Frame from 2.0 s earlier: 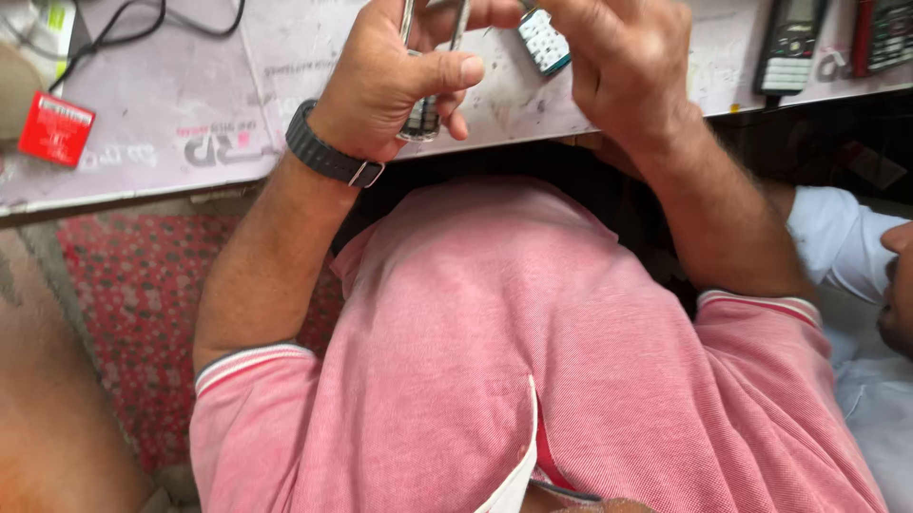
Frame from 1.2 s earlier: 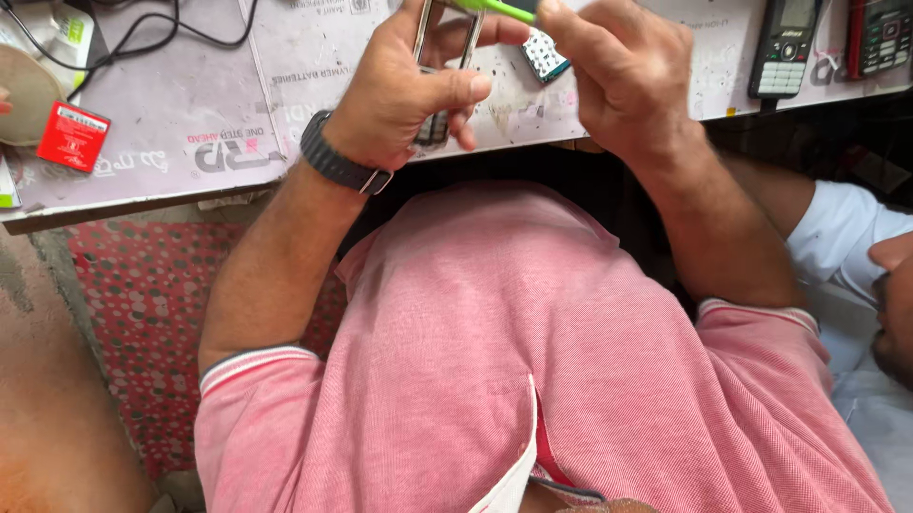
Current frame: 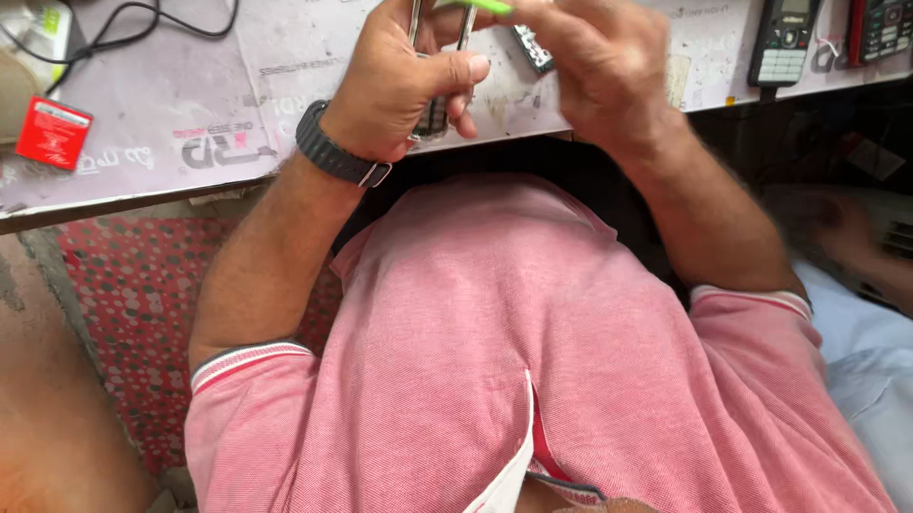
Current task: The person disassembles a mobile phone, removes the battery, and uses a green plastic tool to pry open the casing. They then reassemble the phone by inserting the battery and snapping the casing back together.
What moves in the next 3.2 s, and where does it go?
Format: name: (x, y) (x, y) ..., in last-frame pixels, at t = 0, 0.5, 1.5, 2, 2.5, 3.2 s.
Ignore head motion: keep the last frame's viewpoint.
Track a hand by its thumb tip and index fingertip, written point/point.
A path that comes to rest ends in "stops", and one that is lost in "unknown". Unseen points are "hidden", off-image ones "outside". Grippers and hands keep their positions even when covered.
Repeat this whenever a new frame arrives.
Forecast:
white phone front casing with keypad: (438, 54) (439, 60) (410, 80) (416, 79) (401, 54) (415, 45)
green and purple toothbrush: (496, 9) (522, 23) (479, 53) (459, 68) (481, 24) outside
left hand: (487, 58)/outside (484, 62)/outside (381, 15)/(432, 79) outside/(440, 53) outside outside
right hand: (561, 27)/(524, 9) (558, 24)/outside (576, 61)/(544, 68) (555, 47)/(518, 42) (556, 32)/(528, 15) (551, 10)/outside

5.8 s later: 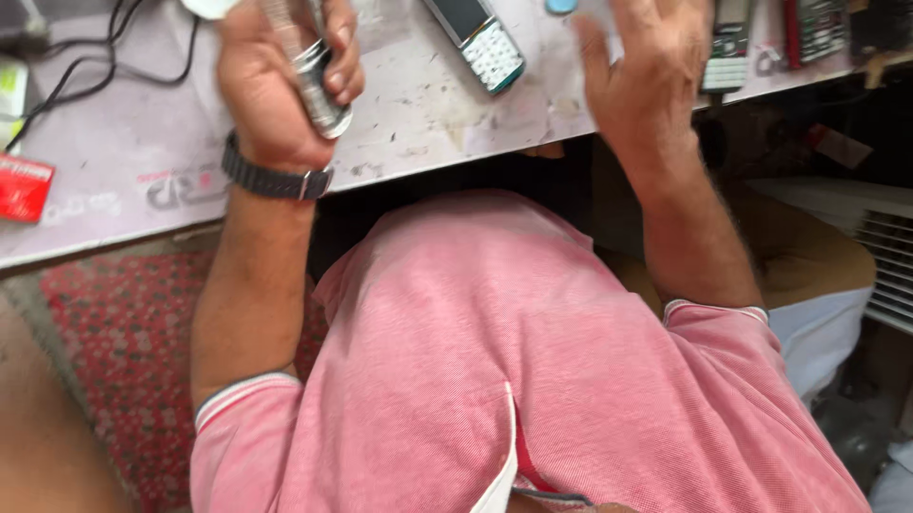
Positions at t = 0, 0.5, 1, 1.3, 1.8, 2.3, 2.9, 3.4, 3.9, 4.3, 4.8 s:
white phone front casing with keypad: (307, 57) (394, 39) (355, 49) (412, 59) (525, 15) (468, 31) (459, 49) (436, 60) (436, 65) stops
phone circuit board with screen: (474, 31) (474, 31) (474, 31) (474, 31) (474, 31) (474, 31) (441, 37) (389, 62) (375, 77) (382, 81) (383, 88)
black phone inner frame: hidden hidden hidden hidden hidden hidden (424, 70) (395, 77) (402, 85) (403, 74) (409, 79)
left hand: outside/(308, 19) outside (325, 19)/(318, 12) (381, 33)/(376, 29) (379, 0)/outside (365, 8)/(351, 12) (433, 93)/outside (417, 101)/(412, 31) (422, 110)/(412, 22) (434, 114)/(414, 19) (443, 117)/(418, 25)
right hand: (579, 20)/outside (434, 77)/(437, 12) (499, 38)/(530, 9) (425, 129)/(452, 45) (506, 58)/(534, 7) (460, 80)/(484, 25) (462, 91)/(494, 45) (436, 122)/(461, 50) (444, 135)/(461, 52) (451, 135)/(452, 50) (451, 144)/(450, 60)

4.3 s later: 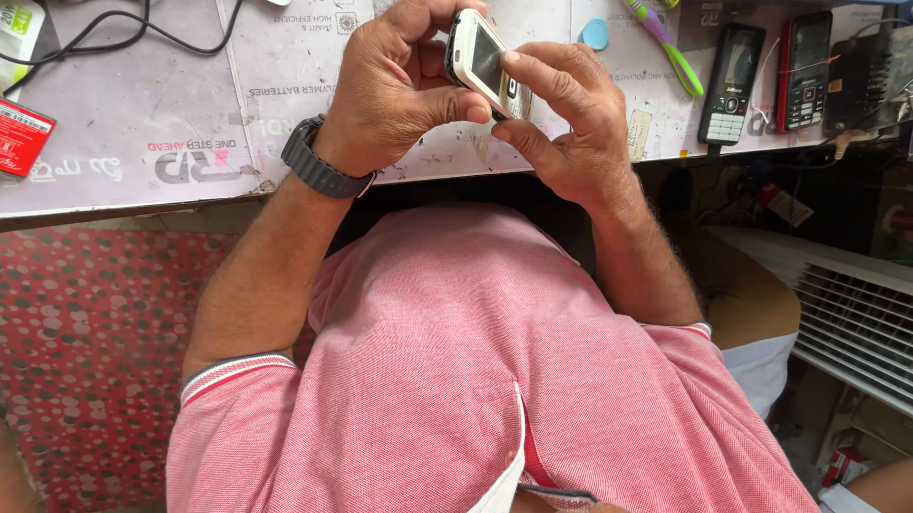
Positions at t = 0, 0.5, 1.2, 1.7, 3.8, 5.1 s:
phone circuit board with screen: (482, 63) (484, 69) (487, 67) (473, 65) (460, 38) (462, 46)
black phone inner frame: (456, 71) (460, 77) (464, 80) hidden (447, 49) (442, 56)
left hand: (482, 113)/(478, 23) (489, 117)/(480, 29) (490, 122)/(482, 30) (472, 75)/(466, 69) (433, 34)/(422, 11) (446, 66)/(438, 28)
right hand: (486, 137)/(508, 57) (482, 147)/(503, 66) (488, 143)/(508, 66) (511, 104)/(517, 52) (471, 79)/(488, 37) (443, 90)/(479, 22)

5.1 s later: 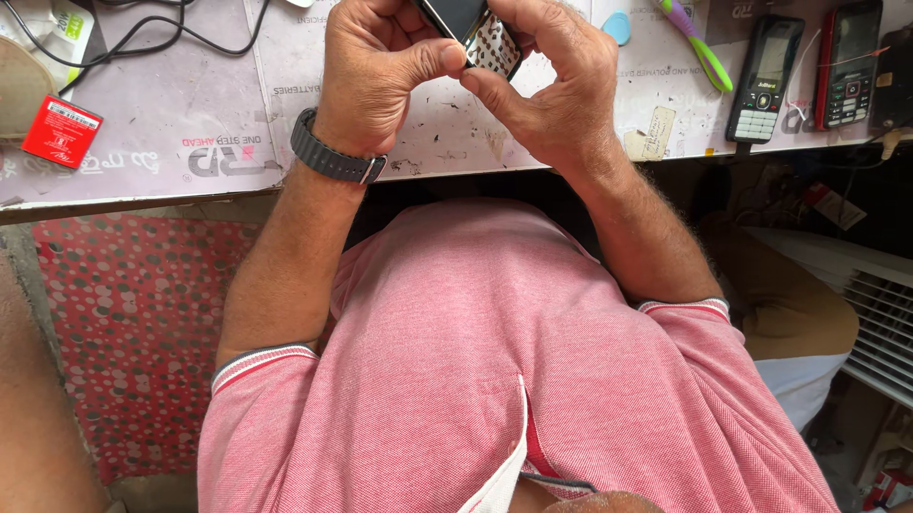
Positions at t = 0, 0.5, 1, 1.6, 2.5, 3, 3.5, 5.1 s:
phone circuit board with screen: (474, 29) (497, 36) (527, 37) (528, 3) (520, 3) (517, 2) outside (547, 35)
black phone inner frame: (454, 40) (471, 59) (473, 53) (452, 12) (449, 18) (444, 17) (442, 11) (393, 19)
left hand: (458, 50)/(450, 11) (454, 42)/(446, 26) (447, 19)/(444, 15) (439, 6)/outside outside outside outside outside
right hand: (456, 76)/(492, 3) (505, 47)/(494, 18) (561, 8)/(523, 7) outside outside outside outside outside/(529, 16)

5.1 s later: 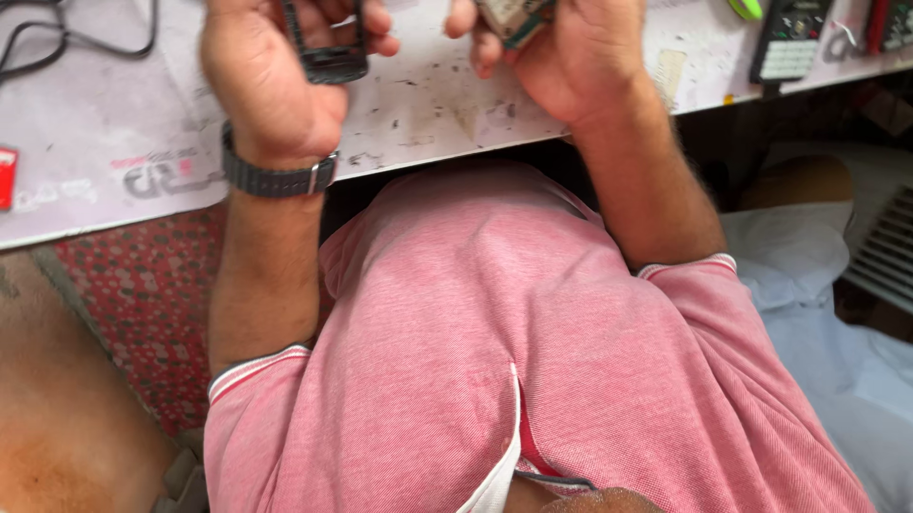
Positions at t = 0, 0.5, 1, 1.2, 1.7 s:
phone circuit board with screen: (514, 17) (511, 6) (511, 4) (510, 4) (503, 1)

